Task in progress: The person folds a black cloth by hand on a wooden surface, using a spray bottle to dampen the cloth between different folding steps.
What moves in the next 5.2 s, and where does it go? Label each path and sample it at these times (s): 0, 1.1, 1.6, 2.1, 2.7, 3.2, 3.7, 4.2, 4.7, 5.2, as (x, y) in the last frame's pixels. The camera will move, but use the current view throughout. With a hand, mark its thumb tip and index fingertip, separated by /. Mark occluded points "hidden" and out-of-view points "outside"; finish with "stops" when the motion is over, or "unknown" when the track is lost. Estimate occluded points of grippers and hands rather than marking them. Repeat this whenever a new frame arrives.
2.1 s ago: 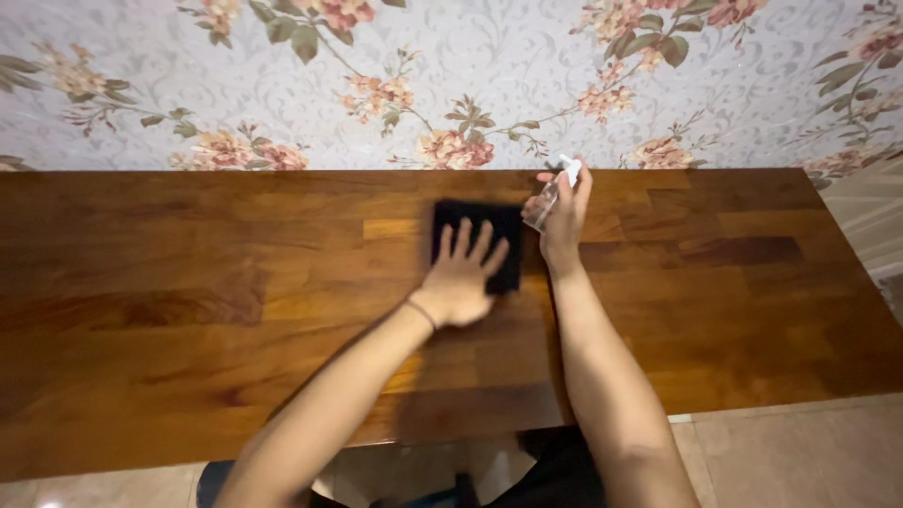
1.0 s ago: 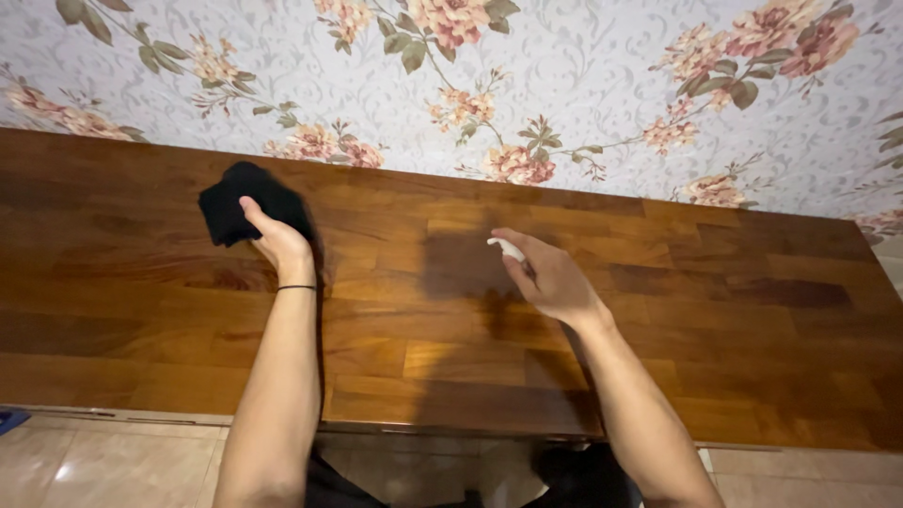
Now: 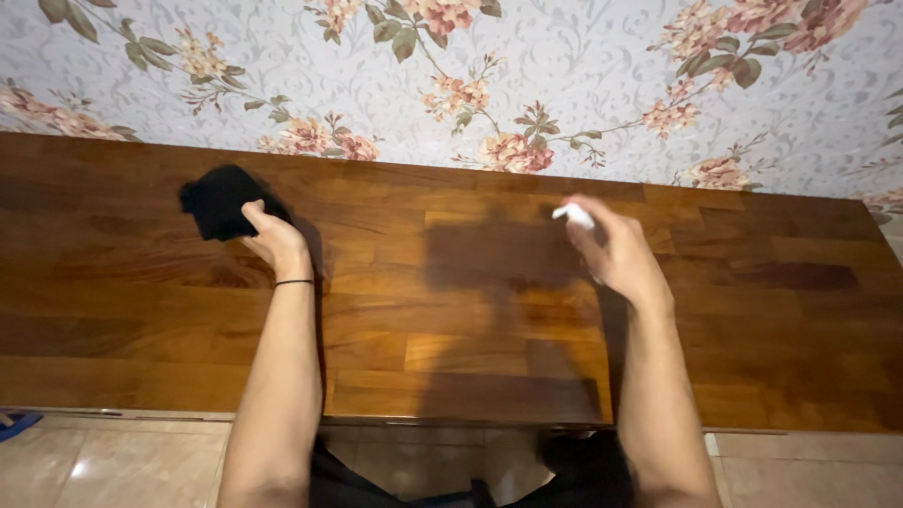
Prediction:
black cloth: (231, 203) (476, 226) (557, 275) (495, 281) (421, 184) (554, 267) (458, 223) (219, 184) (187, 199) (416, 269)
small clear spray bottle: (587, 236) (625, 210) (625, 213) (615, 211) (616, 209) (619, 210) (588, 217) (501, 253) (598, 215) (601, 212)
left hand: (254, 201)/(267, 204) (522, 262)/(498, 213) (577, 328)/(589, 278) (460, 271)/(478, 266) (461, 210)/(441, 171) (569, 322)/(582, 265) (419, 210)/(438, 211) (223, 190)/(229, 184) (202, 208)/(212, 192) (458, 313)/(444, 256)
right hand: (568, 230)/(560, 205) (647, 189)/(653, 174) (648, 192)/(649, 176) (639, 191)/(639, 172) (639, 187)/(641, 169) (641, 188)/(642, 169) (587, 201)/(581, 177) (486, 256)/(477, 230) (610, 192)/(617, 173) (615, 190)/(621, 174)

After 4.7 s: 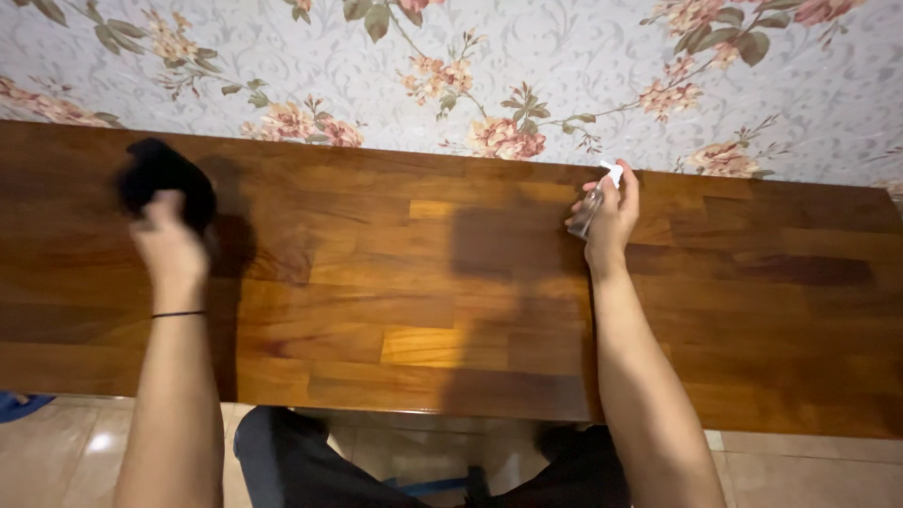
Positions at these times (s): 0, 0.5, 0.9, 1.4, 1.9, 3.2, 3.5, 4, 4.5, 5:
black cloth: (165, 186) (402, 260) (529, 289) (495, 300) (389, 192) (462, 262) (487, 260) (344, 177) (326, 174) (324, 175)
small clear spray bottle: (594, 203) (599, 200) (600, 200) (597, 199) (591, 201) (587, 195) (596, 194) (545, 226) (473, 294) (511, 287)
left hand: (180, 196)/(193, 179) (444, 305)/(431, 245) (552, 351)/(562, 287) (461, 293)/(489, 289) (435, 217)/(431, 184) (499, 309)/(496, 255) (494, 277)/(497, 241) (304, 163)/(325, 152) (286, 162)/(308, 149) (284, 164)/(301, 149)
right hand: (607, 180)/(616, 159) (614, 177)/(621, 159) (618, 176)/(621, 158) (615, 174)/(616, 156) (605, 175)/(609, 156) (600, 173)/(604, 152) (601, 171)/(603, 157) (551, 196)/(536, 219) (442, 307)/(472, 308) (478, 294)/(513, 304)

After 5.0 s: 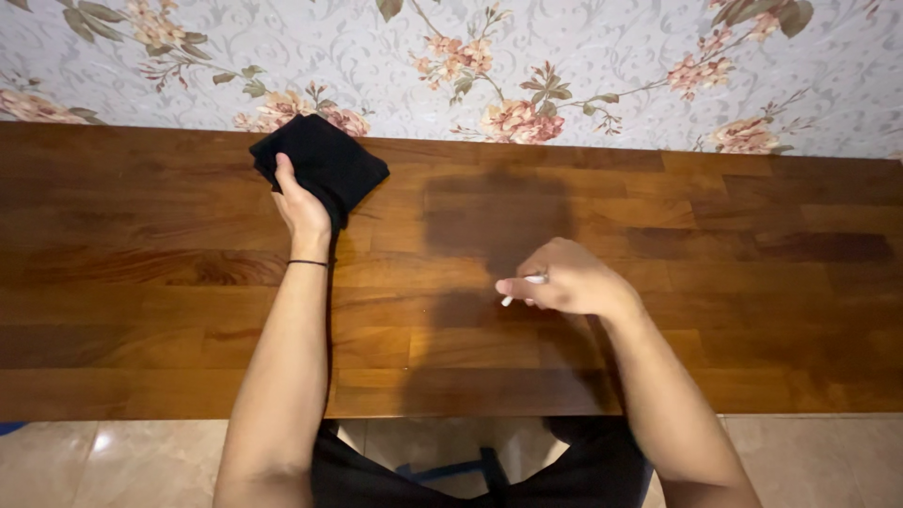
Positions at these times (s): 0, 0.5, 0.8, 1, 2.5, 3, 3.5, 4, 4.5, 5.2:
black cloth: (320, 167) (322, 169) (322, 168) (324, 168) (407, 167) (476, 246) (414, 188) (475, 228) (511, 239) (566, 285)
small clear spray bottle: (538, 282) (600, 273) (610, 281) (620, 299) (599, 134) stops
left hand: (277, 156)/(294, 138) (280, 157)/(299, 140) (281, 153)/(302, 139) (283, 155)/(306, 141) (404, 193)/(398, 136) (401, 181)/(419, 161) (429, 197)/(422, 179) (453, 224)/(467, 200) (446, 211)/(452, 168) (289, 147)/(286, 130)
right hand: (500, 290)/(536, 298) (556, 273)/(592, 301) (569, 283)/(597, 306) (584, 297)/(604, 319) (439, 243)/(456, 161) (536, 194)/(500, 182) (472, 216)/(474, 177) (500, 201)/(475, 191) (548, 220)/(515, 201) (516, 305)/(555, 266)

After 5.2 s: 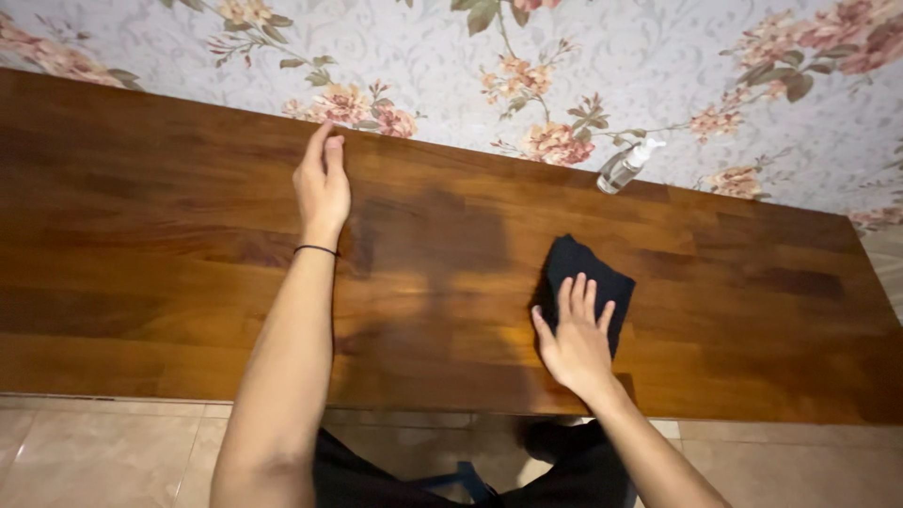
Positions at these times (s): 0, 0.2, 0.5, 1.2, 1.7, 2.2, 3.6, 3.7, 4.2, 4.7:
black cloth: (584, 296) (548, 283) (443, 264) (382, 368) (477, 250) (419, 198) (539, 353) (542, 353) (543, 351) (598, 368)
left hand: (335, 141)/(331, 124) (319, 136)/(319, 124) (324, 136)/(329, 127) (379, 167)/(388, 159) (408, 205)/(464, 217) (388, 170)/(398, 182) (570, 418)/(557, 346) (572, 419)/(558, 348) (571, 421)/(562, 346) (628, 438)/(630, 365)
right hand: (537, 312)/(572, 279) (499, 304)/(533, 268) (394, 301)/(422, 253) (405, 435)/(364, 404) (535, 218)/(485, 211) (629, 178)/(565, 182) (601, 211)/(605, 187) (590, 210)/(595, 187) (590, 214)/(596, 187) (634, 197)/(623, 189)

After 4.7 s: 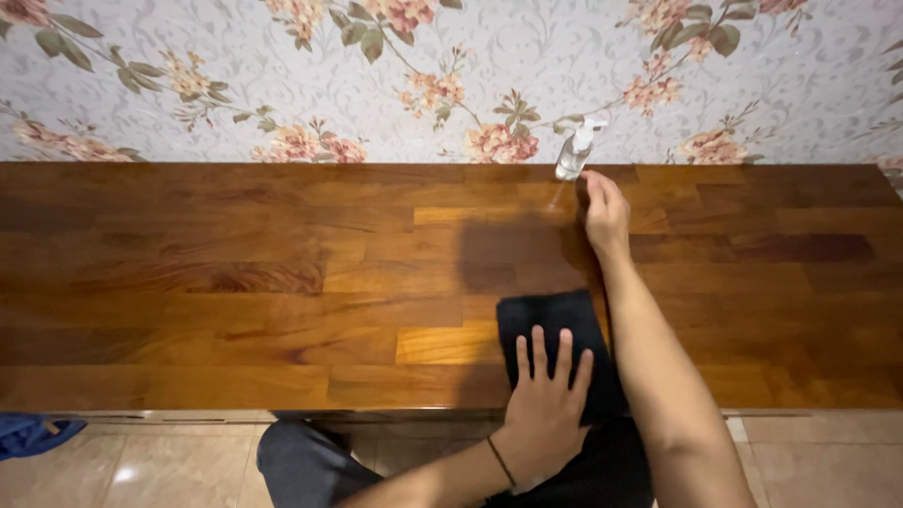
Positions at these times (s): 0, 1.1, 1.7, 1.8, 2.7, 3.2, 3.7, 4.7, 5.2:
black cloth: (557, 357) (234, 304) (533, 313) (581, 360) (421, 228) (454, 261) (459, 272) (462, 254) (444, 235)
left hand: (595, 430)/(588, 352) (286, 309)/(245, 282) (558, 373)/(570, 324) (594, 437)/(624, 386) (379, 200)/(412, 193) (425, 229)/(438, 233) (429, 241)/(427, 231) (432, 223)/(431, 219) (419, 207)/(414, 196)
right hand: (595, 179)/(587, 172) (611, 177)/(588, 176) (619, 174)/(588, 181) (625, 170)/(591, 177) (595, 176)/(572, 189) (505, 247)/(501, 248) (500, 250)/(500, 242) (477, 254)/(480, 213) (458, 267)/(449, 215)

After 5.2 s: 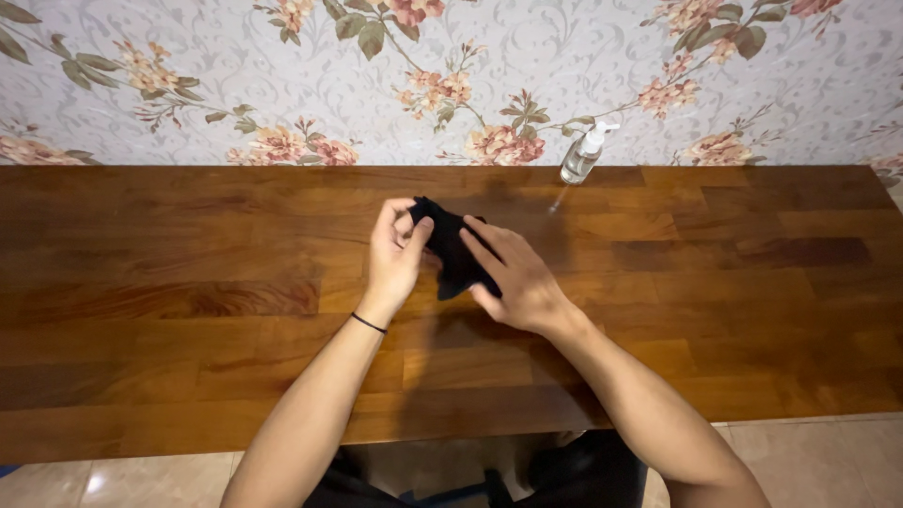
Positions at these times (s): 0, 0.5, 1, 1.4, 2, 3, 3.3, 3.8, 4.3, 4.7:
black cloth: (457, 251) (491, 249) (496, 266) (480, 273) (476, 272) (477, 273) (480, 272) (479, 269) (501, 260) (477, 280)
left hand: (428, 220)/(422, 208) (426, 244)/(441, 221) (439, 235)/(443, 227) (423, 235)/(421, 218) (422, 226)/(425, 215) (428, 230)/(428, 225) (427, 230)/(416, 231) (454, 238)/(448, 229) (457, 234)/(448, 195) (461, 245)/(471, 242)
right hand: (472, 287)/(465, 232) (534, 246)/(521, 226) (535, 231)/(524, 214) (510, 245)/(512, 222) (450, 326)/(453, 314) (456, 325)/(458, 322) (459, 329)/(457, 328) (469, 273)/(486, 234) (528, 251)/(505, 237) (507, 255)/(480, 246)

